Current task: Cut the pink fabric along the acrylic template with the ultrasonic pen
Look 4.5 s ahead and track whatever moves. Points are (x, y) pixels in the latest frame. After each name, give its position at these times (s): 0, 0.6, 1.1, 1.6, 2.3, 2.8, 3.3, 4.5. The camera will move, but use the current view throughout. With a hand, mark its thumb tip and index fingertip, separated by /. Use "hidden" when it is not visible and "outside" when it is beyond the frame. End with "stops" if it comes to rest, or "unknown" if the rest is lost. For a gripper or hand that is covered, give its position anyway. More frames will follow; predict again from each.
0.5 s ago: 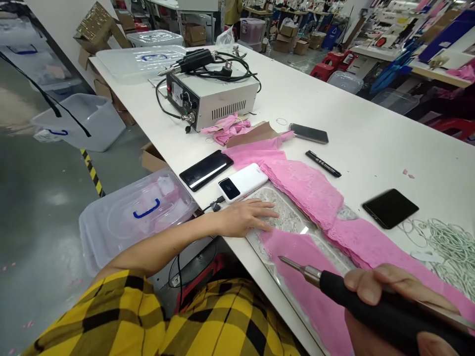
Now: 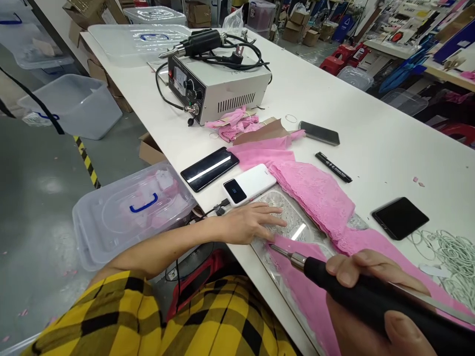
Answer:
black ultrasonic cutting pen: (386, 305) (375, 298) (386, 293) (386, 286) (387, 293) (400, 297) outside outside
left hand: (258, 229)/(269, 243) (260, 231)/(270, 242) (258, 228)/(269, 242) (258, 228)/(270, 241) (255, 225)/(270, 239) (256, 225)/(270, 238) (295, 263)/(317, 269) (300, 270)/(315, 266)
right hand: (393, 306)/(372, 273) (382, 296)/(367, 277) (393, 296)/(388, 274) (382, 283)/(379, 265) (381, 289)/(374, 269) (393, 290)/(384, 270) outside (473, 313)/(462, 292)

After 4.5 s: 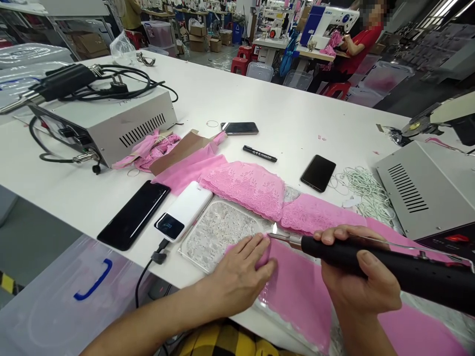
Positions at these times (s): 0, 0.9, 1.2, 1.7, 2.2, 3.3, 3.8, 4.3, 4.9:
black ultrasonic cutting pen: (375, 264) (377, 265) (402, 270) outside outside outside outside outside outside
left hand: (263, 273)/(273, 261) (265, 272)/(273, 261) (264, 268)/(275, 259) (278, 282)/(292, 268) (283, 290)/(296, 274) (286, 293)/(298, 277) (306, 345)/(314, 332) (303, 344)/(310, 331) (301, 343)/(310, 331)
right hand: (359, 251)/(350, 235) (350, 248)/(349, 243) (381, 251)/(379, 239) outside outside outside outside outside outside

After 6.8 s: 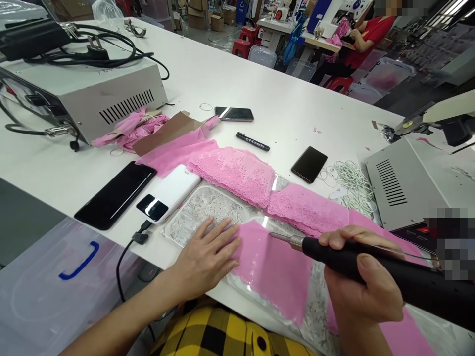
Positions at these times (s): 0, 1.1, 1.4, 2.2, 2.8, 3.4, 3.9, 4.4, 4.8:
black ultrasonic cutting pen: (373, 272) (319, 248) (319, 246) (303, 249) (293, 252) (292, 257) (291, 268) (283, 268) (427, 322)
left hand: (235, 258)/(243, 240) (219, 272)/(225, 252) (219, 273)/(225, 251) (213, 275)/(219, 253) (206, 280)/(213, 259) (201, 279)/(210, 263) (202, 275)/(213, 264) (203, 275)/(213, 262) (199, 270)/(214, 264)
right hand: (358, 256)/(355, 242) (312, 237)/(311, 225) (313, 238)/(313, 228) (297, 241)/(295, 229) (288, 242)/(287, 231) (286, 247)/(286, 235) (269, 252)/(270, 240) (261, 252)/(265, 246) (401, 293)/(391, 268)

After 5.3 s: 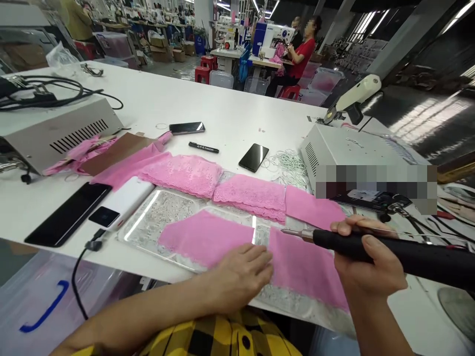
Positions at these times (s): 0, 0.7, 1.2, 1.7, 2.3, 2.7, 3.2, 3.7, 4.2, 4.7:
black ultrasonic cutting pen: (382, 252) (362, 239) (357, 239) (363, 244) (360, 247) (361, 253) (392, 256) (430, 273) outside outside
left hand: (267, 275)/(272, 270) (290, 279)/(288, 263) (291, 280)/(288, 262) (292, 297)/(289, 283) (285, 310)/(279, 297) (285, 311)/(277, 299) (286, 301)/(284, 289) (283, 268)/(285, 243) (282, 266)/(285, 243) (279, 263)/(285, 242)
right hand: (365, 241)/(362, 228) (346, 231)/(343, 220) (343, 231)/(340, 221) (353, 237)/(349, 228) (345, 240)/(343, 235) (352, 247)/(343, 239) (380, 246)/(373, 235) (407, 260)/(403, 247) (452, 283)/(444, 268) (463, 286)/(456, 271)

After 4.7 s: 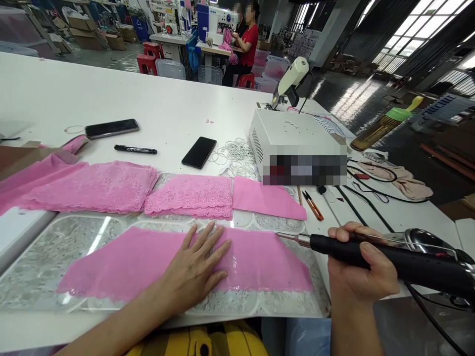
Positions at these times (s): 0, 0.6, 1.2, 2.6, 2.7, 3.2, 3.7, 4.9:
black ultrasonic cutting pen: (379, 258) (385, 263) (385, 263) (444, 326) (445, 325) (457, 334) (451, 335) (417, 298)
left hand: (226, 268)/(231, 243) (228, 272)/(238, 250) (272, 272)/(278, 255) (270, 272)/(279, 252) unknown
right hand: (364, 249)/(360, 236) (371, 253)/(367, 243) (366, 249)/(364, 236) (438, 317)/(437, 303) (438, 318)/(435, 304) (454, 329)/(447, 310) (446, 329)/(443, 314) (404, 287)/(399, 278)

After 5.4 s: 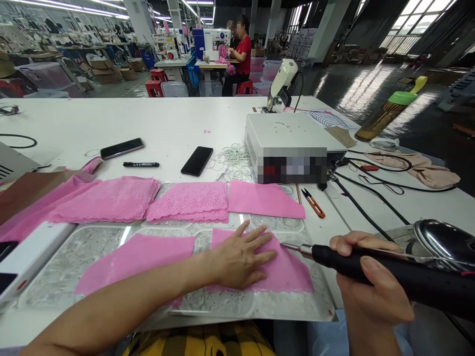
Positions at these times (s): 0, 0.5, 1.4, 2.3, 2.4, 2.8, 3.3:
black ultrasonic cutting pen: (384, 274) (378, 262) (358, 243) (339, 251) (334, 247) (326, 245) (304, 241)
left hand: (267, 278)/(277, 254) (266, 278)/(276, 254) (266, 279)/(275, 254) (212, 273)/(221, 249) (211, 274)/(220, 250) (212, 278)/(220, 254) (212, 283)/(219, 256)
right hand: (363, 260)/(362, 249) (355, 249)/(355, 239) (336, 231)/(335, 227) (325, 239)/(324, 229) (319, 238)/(319, 228) (311, 234)/(313, 230) (290, 232)/(292, 223)

